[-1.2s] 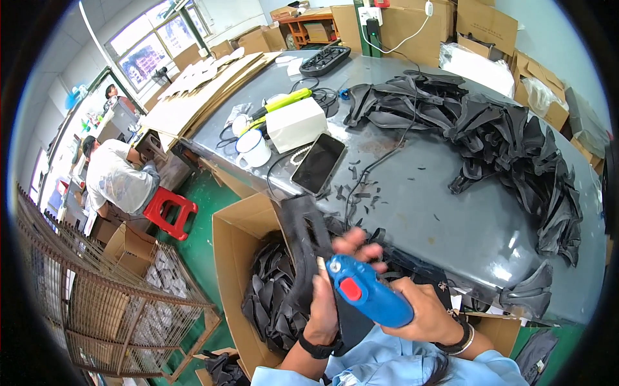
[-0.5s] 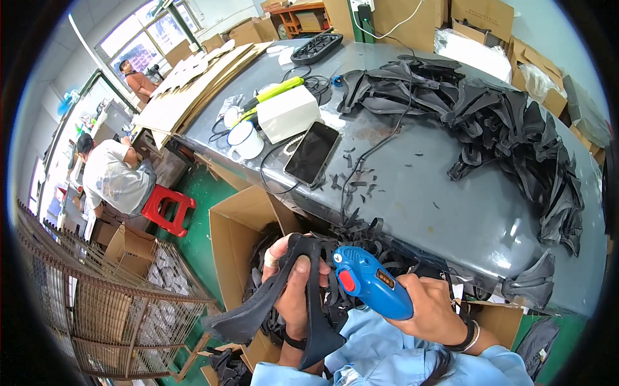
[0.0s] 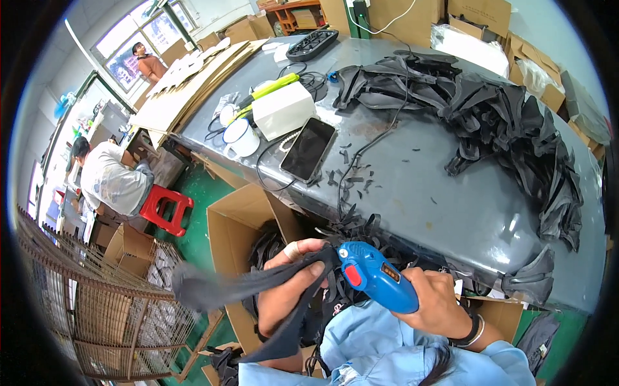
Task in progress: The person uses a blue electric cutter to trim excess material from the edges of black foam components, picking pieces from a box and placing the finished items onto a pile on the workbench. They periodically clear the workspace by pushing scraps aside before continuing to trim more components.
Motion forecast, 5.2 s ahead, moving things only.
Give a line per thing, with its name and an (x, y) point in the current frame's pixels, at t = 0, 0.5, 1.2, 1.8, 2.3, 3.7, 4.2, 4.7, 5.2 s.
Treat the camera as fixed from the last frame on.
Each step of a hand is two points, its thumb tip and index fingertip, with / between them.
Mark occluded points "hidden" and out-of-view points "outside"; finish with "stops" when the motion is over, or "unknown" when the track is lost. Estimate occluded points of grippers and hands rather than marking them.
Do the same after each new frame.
blue electric cutter: (377, 277) (374, 286) (373, 280) (368, 281) (368, 281) (396, 242) (385, 269) (382, 274) (379, 277)
black V-shaped foam piece: (276, 280) (258, 259) (284, 240) (293, 252) (290, 263) (317, 259) (305, 263) (270, 258) (282, 247)
left hand: (318, 264)/(318, 242) (322, 270)/(330, 255) (265, 234)/(253, 212) (299, 259)/(281, 239) (307, 262)/(294, 242) (303, 266)/(311, 241) (290, 276)/(291, 250) (286, 268)/(288, 242) (295, 258)/(294, 247)
right hand: (393, 305)/(401, 279) (399, 310)/(401, 288) (390, 306)/(395, 281) (379, 311)/(388, 282) (384, 306)/(391, 282) (385, 281)/(413, 249) (382, 302)/(405, 273) (395, 298)/(405, 274) (392, 304)/(398, 279)

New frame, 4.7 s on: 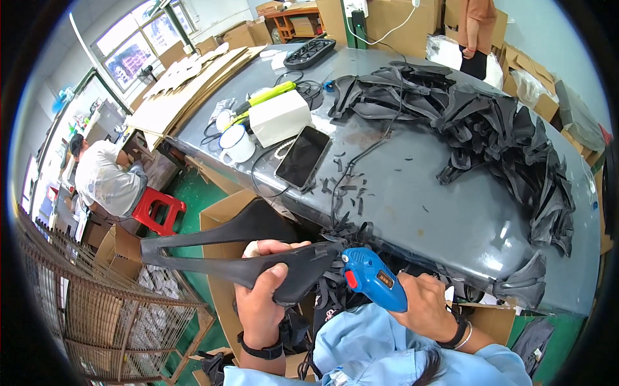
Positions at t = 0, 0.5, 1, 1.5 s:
blue electric cutter: (374, 279) (371, 282) (378, 282) (359, 323)
black V-shaped foam piece: (266, 261) (277, 252) hidden hidden
left hand: (282, 270)/(284, 246) (289, 262)/(288, 252) (259, 291)/(264, 289) (467, 243)/(465, 243)
right hand: (387, 303)/(397, 278) (384, 309)/(390, 284) (383, 307)/(395, 285) (382, 341)/(397, 319)

